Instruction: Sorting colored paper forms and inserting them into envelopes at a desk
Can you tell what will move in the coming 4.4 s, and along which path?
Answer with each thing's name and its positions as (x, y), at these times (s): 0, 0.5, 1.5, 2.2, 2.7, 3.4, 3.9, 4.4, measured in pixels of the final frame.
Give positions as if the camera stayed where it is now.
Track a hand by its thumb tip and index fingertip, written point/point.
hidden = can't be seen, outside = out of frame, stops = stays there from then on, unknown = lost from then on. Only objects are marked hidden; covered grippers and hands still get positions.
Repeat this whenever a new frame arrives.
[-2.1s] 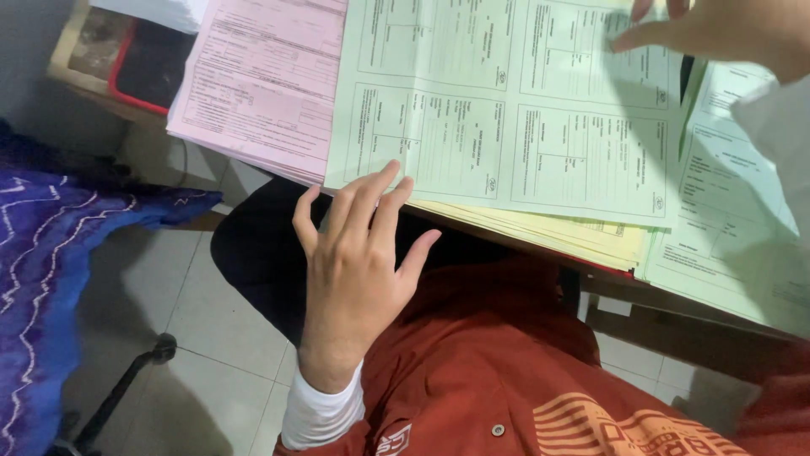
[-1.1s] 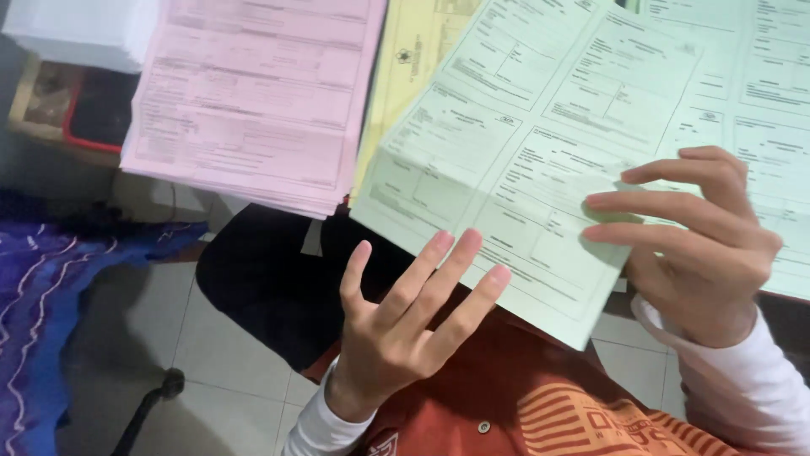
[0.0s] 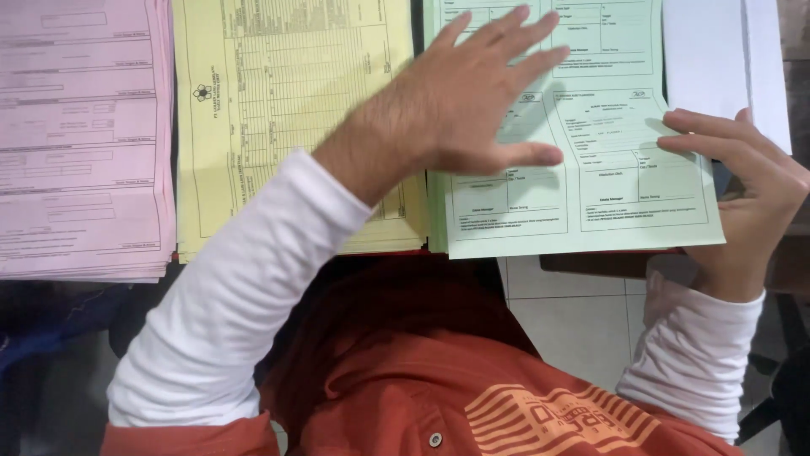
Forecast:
green paper form: (563, 101) (546, 89) (553, 93) (556, 80) stops
white envelope with patterned flap: (724, 61) (724, 61) (724, 61) (736, 85) (656, 111) (328, 220) outside (61, 391)
left hand: (562, 164)/(571, 51) (530, 142)/(549, 37) (526, 158)/(551, 39) (518, 176)/(508, 64) (519, 178)/(551, 22) (347, 239)/(318, 168) (250, 383)/(242, 355) (207, 369)/(223, 354)
right hand: (652, 153)/(666, 143) (754, 189)/(737, 155) (506, 235)/(529, 174) (725, 104)/(779, 129) unknown

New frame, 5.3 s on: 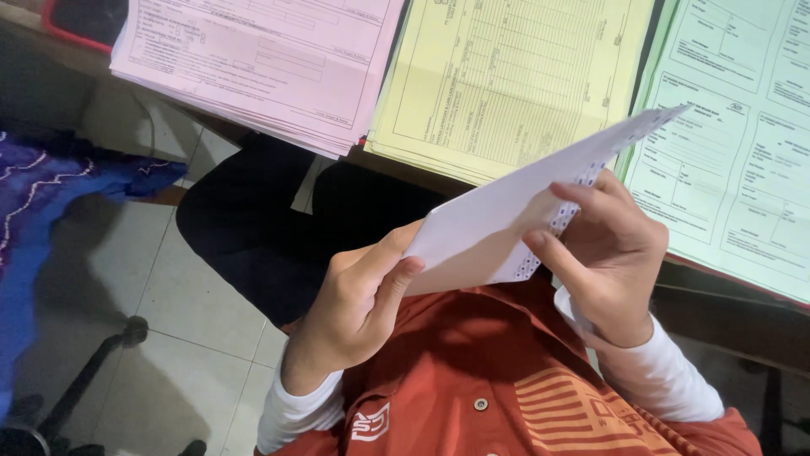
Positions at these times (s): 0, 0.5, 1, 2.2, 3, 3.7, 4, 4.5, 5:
white envelope with patterned flap: (513, 215) (520, 201) (509, 200) (493, 200) (453, 194) (426, 185) (331, 145) (323, 142) (315, 163)
creased yellow paper form: hidden hidden hidden (503, 273) (522, 246) (584, 208) (690, 114) (649, 142) (649, 142)
left hand: (411, 262)/(441, 213) (412, 247)/(427, 195) (414, 249)/(439, 215) (408, 240)/(418, 189) (391, 231)/(403, 208) (358, 211)/(369, 186) (292, 190)/(281, 150) (328, 212)/(276, 174) (337, 223)/(286, 182)
right hand: (528, 239)/(556, 190) (509, 248)/(526, 223) (536, 242)/(533, 215) (519, 239)/(529, 237) (562, 206)/(559, 239) (656, 201)/(640, 192) (770, 106)/(748, 144) (508, 240)/(518, 196) (495, 214)/(486, 200)

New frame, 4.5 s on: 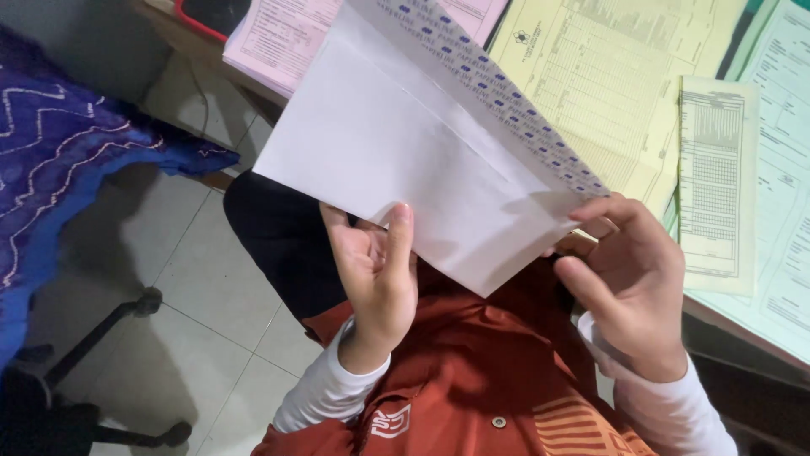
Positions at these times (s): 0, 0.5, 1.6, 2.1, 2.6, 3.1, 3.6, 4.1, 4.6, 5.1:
white envelope with patterned flap: (424, 139) (407, 158) hidden outside outside stops
creased yellow paper form: (718, 186) (718, 186) (718, 186) (718, 186) (718, 186) (718, 186) (781, 163) (755, 167) (697, 155) (573, 175)
right hand: (563, 258)/(577, 219) (553, 232)/(544, 219) (592, 182)/(637, 121) (592, 207)/(616, 148) (682, 218)/(734, 164) (670, 248)/(727, 194) (701, 243)/(785, 182) (684, 250)/(780, 177) (683, 244)/(743, 191) (594, 279)/(637, 265)

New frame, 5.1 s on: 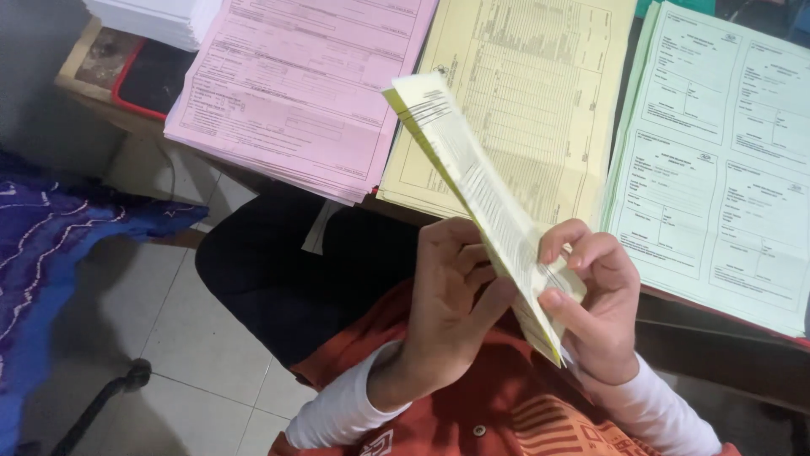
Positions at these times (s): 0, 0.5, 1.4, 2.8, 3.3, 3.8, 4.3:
creased yellow paper form: (483, 209) (437, 212) (499, 165) (496, 108) stops
left hand: (511, 285)/(477, 235) (444, 294)/(376, 203) (343, 203)/(315, 166) (549, 225)/(549, 221) (557, 242)/(550, 221) (529, 254)/(485, 185) (528, 254)/(483, 185)
right hand: (539, 292)/(574, 272) (519, 287)/(524, 212) (656, 211)/(663, 225) (583, 201)/(556, 184) (604, 71)/(612, 72) (595, 91)/(585, 69) (533, 93)/(525, 80)

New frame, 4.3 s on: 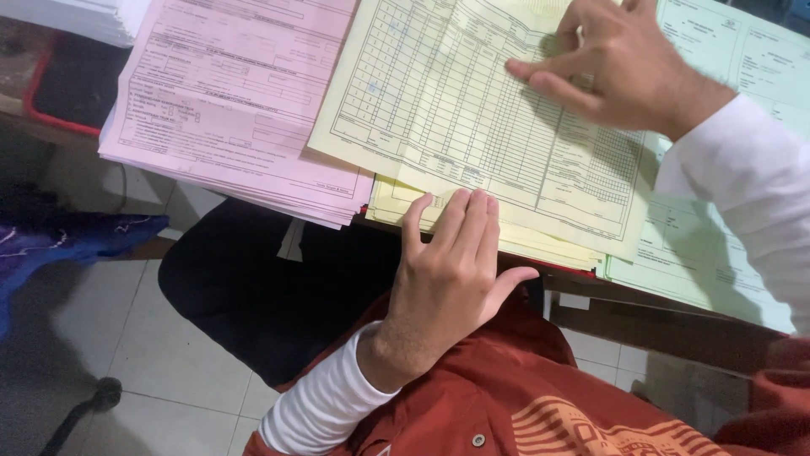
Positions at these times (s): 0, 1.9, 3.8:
creased yellow paper form: (491, 108) (493, 119) (541, 136)
left hand: (538, 271)/(488, 201) (504, 255)/(428, 175) (524, 264)/(536, 261)
right hand: (533, 90)/(522, 74) (512, 177)/(476, 73) unknown

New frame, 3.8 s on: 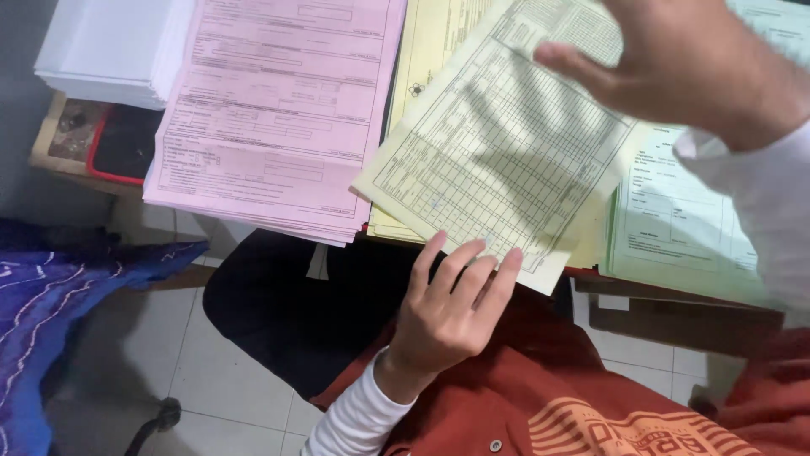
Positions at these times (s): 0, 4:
creased yellow paper form: (506, 139) (498, 109)
left hand: (505, 261)/(516, 257) (524, 26)/(491, 12)

